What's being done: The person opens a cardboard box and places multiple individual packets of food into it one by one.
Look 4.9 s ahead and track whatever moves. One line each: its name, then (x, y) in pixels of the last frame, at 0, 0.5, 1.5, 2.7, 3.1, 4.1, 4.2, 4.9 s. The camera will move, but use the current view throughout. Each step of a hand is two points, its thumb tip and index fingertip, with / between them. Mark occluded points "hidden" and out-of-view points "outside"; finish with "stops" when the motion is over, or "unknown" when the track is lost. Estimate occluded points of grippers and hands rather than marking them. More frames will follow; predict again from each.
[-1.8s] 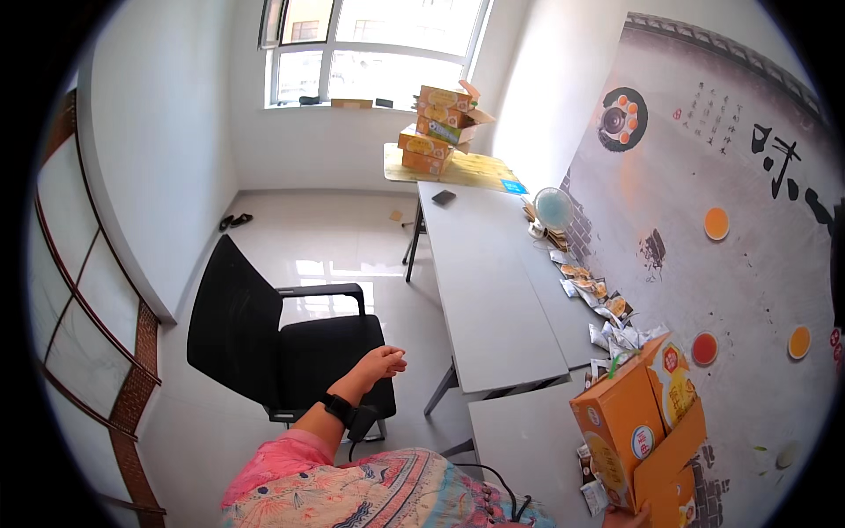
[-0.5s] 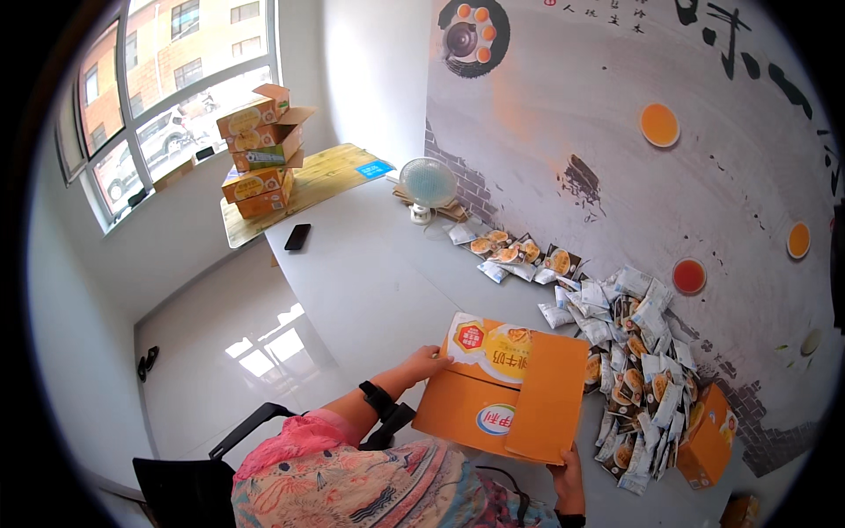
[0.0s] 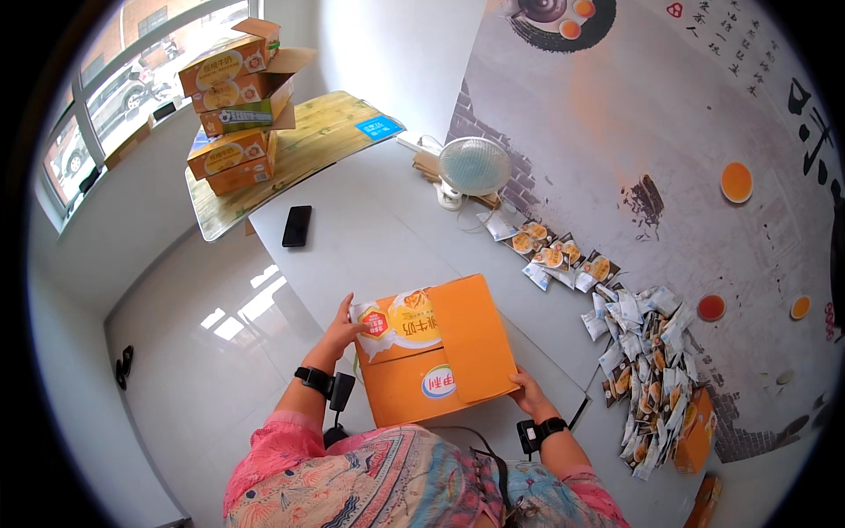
orange cardboard box: (433, 348) (419, 331) (418, 323) (430, 332) (427, 325) (397, 312) (412, 316) (399, 329)
left hand: (370, 327)/(353, 297) (367, 353)/(354, 300) (383, 361)/(374, 341) (465, 425)/(473, 401) (452, 418)/(452, 403) (318, 308)/(300, 294) (305, 315)/(304, 310) (303, 386)/(302, 366)
right hand: (514, 375)/(501, 361) (480, 344)/(505, 322) (509, 327)/(503, 335) (545, 319)/(539, 308) (450, 376)/(452, 350) (433, 375)/(439, 357) (437, 388)/(431, 376) (413, 417)/(399, 399)

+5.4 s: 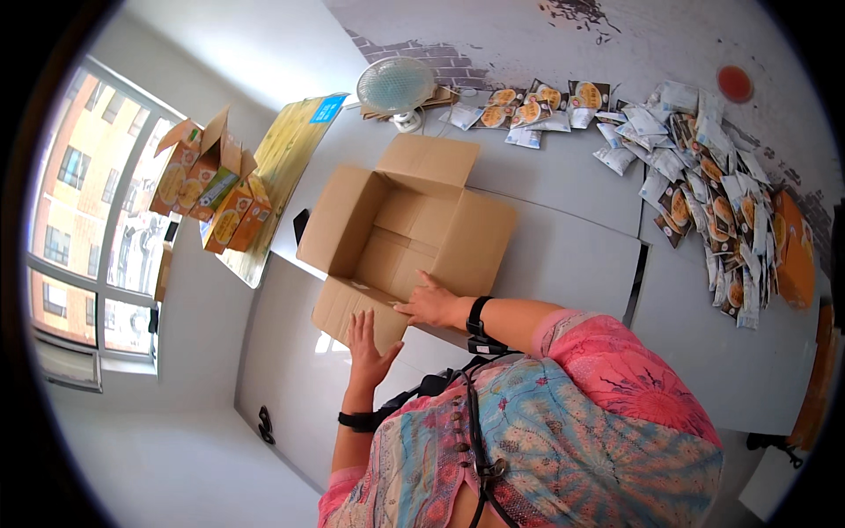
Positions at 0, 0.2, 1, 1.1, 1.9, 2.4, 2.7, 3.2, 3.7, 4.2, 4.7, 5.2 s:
brown and white food packet: (528, 114) (528, 114) (528, 114) (528, 114) (543, 125) (511, 220) (482, 256) (471, 269) (397, 218) (396, 199) (393, 203) (396, 197)
left hand: (402, 345)/(371, 310) (433, 318)/(405, 280) (408, 309)/(405, 289) (407, 309)/(406, 290) (410, 314)/(412, 296) (441, 234)/(441, 219) (478, 235)/(482, 250) (470, 246)/(476, 260) (391, 215)/(394, 208) (392, 201)/(389, 186) (386, 201)/(384, 180) (405, 216)/(394, 186)
right hand: (411, 321)/(399, 308) (418, 301)/(405, 286) (550, 166)/(549, 170) (556, 145)/(555, 151) (564, 126)/(564, 133) (555, 209)/(555, 216) (528, 235)/(526, 243) (518, 250)/(516, 257) (542, 246)/(531, 253) (550, 243)/(541, 249) (545, 219)/(537, 225) (574, 126)/(578, 125)

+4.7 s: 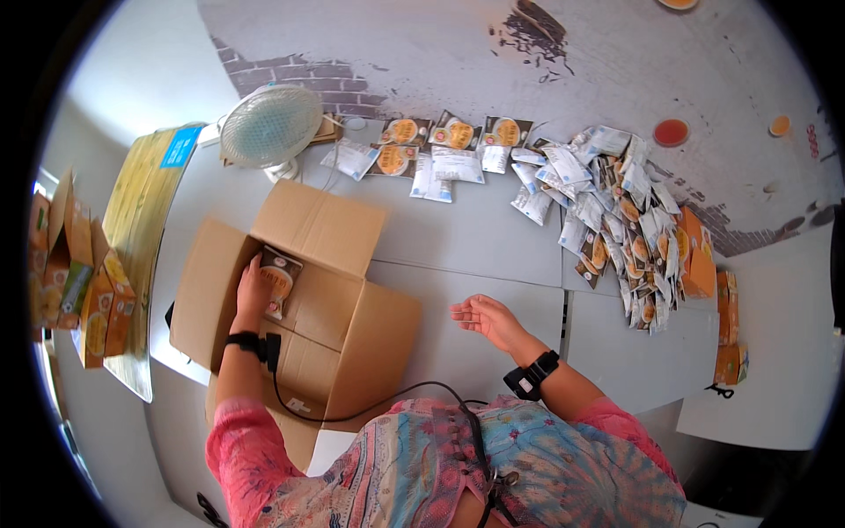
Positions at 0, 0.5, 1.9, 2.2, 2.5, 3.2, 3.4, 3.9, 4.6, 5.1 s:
brown and white food packet: (506, 132) (506, 132) (486, 277) (451, 364) (450, 384) (431, 388) (397, 386) (262, 343) (262, 332) (257, 342)
left hand: (268, 283)/(259, 255) (295, 300)/(276, 266) (335, 307)/(317, 277) (441, 360)/(447, 338) (452, 378)/(454, 363) (439, 387)/(430, 361) (406, 386)/(398, 348) (271, 348)/(253, 322) (256, 339)/(244, 320) (322, 315)/(306, 286)
right hand: (475, 300)/(466, 306) (492, 175)/(493, 171) (519, 250)/(511, 254) (491, 330)/(485, 334) (488, 349)/(481, 352) (470, 354)/(465, 359) (472, 352)/(458, 353) (507, 334)/(496, 334) (497, 334)/(487, 334) (498, 299)/(489, 300)

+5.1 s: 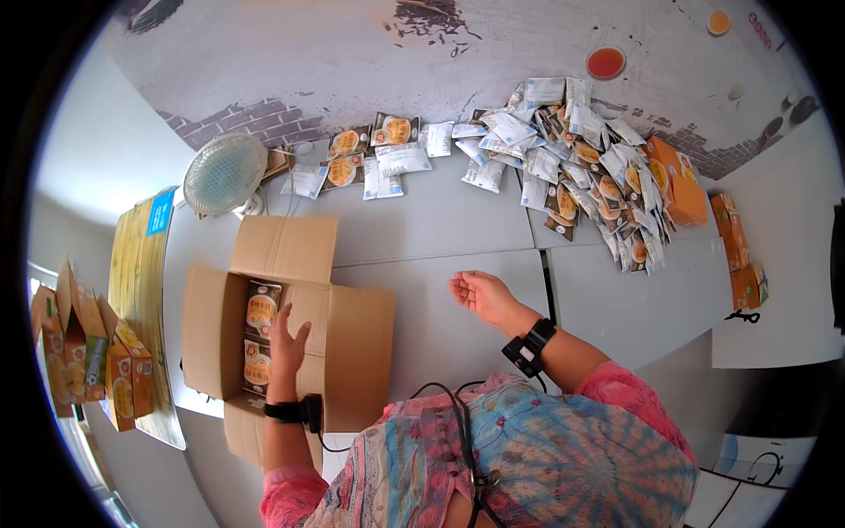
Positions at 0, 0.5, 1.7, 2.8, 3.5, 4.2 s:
brown and white food packet: hidden hidden (461, 162) (408, 363) (416, 382) (284, 371)
left hand: (308, 328)/(288, 305) (350, 321)/(323, 290) (351, 317)/(323, 288) (387, 353)/(395, 343) (397, 377)/(401, 359) (288, 374)/(275, 352)
right hand: (467, 273)/(458, 277) (469, 160)/(471, 154) (481, 167)/(472, 161) (448, 354)/(439, 360) (455, 355)/(453, 365) (475, 330)/(461, 331)

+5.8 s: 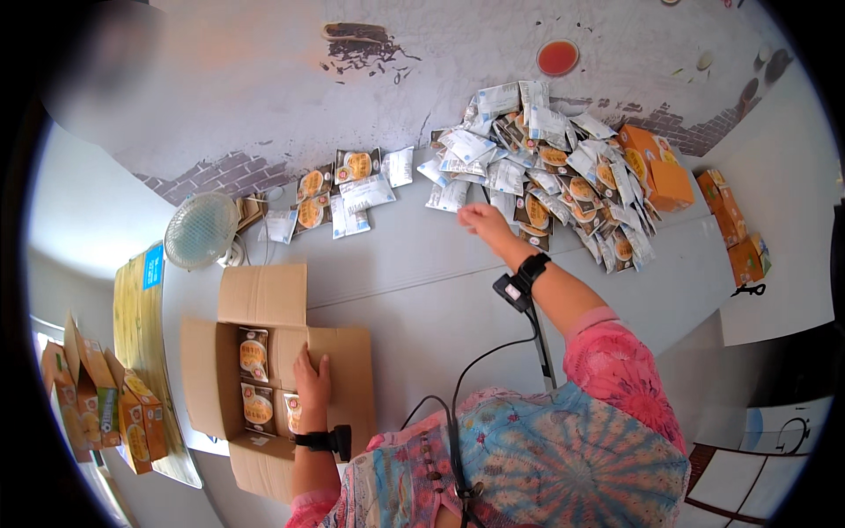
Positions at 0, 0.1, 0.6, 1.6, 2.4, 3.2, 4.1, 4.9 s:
brown and white food packet: hidden hidden (462, 152) (460, 148) (453, 209) (406, 405) (394, 405) (336, 401)
left hand: (323, 359)/(303, 345) (326, 361)/(305, 348) (331, 358)/(315, 352) (332, 353)/(320, 354) (333, 351)/(315, 344) (408, 414)/(409, 387) (403, 413)/(396, 387) (338, 395)/(335, 373)
right hand: (462, 214)/(458, 214) (466, 185)/(466, 175) (476, 171)/(469, 148) (474, 159)/(475, 155) (474, 177)/(477, 179) (418, 338)/(410, 350) (424, 367)/(414, 367) (429, 352)/(411, 368)

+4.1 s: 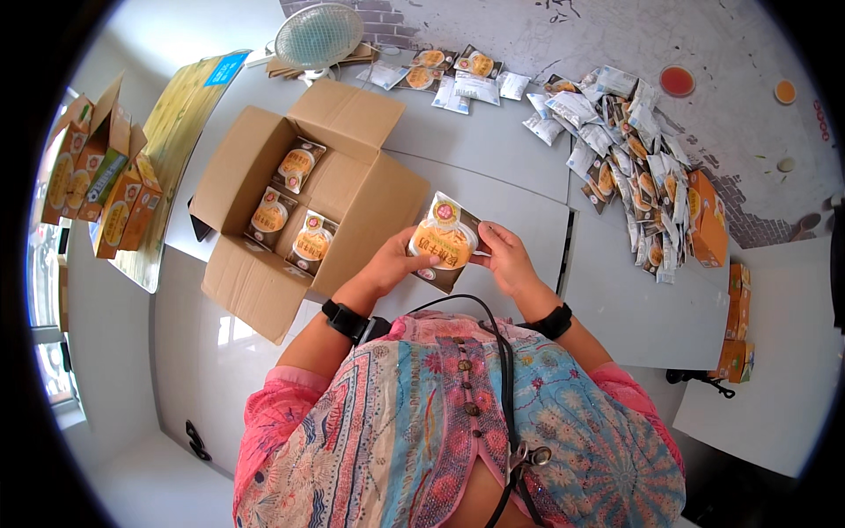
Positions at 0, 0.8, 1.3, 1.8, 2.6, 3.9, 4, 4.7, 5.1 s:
brown and white food packet: (444, 242) (392, 211) (324, 188) (342, 183) (348, 173) stops
brown and white food packet: hidden hidden hidden hidden (595, 141) (578, 178) (550, 204) (435, 232) (444, 240)
left hand: (440, 260)/(443, 236) (388, 214)/(390, 199) (325, 189)/(317, 178) (348, 192)/(341, 177) (367, 190)/(350, 179) (402, 188)/(396, 168) (414, 205)/(411, 186) (442, 260)/(449, 246) (444, 267)/(453, 249)
right hand: (482, 227)/(468, 228) (492, 218)/(463, 230) (502, 229)/(481, 236) (493, 229)/(476, 235) (612, 137)/(608, 141) (598, 174)/(597, 181) (573, 195)/(574, 204) (501, 235)/(490, 244) (459, 267)/(456, 262)

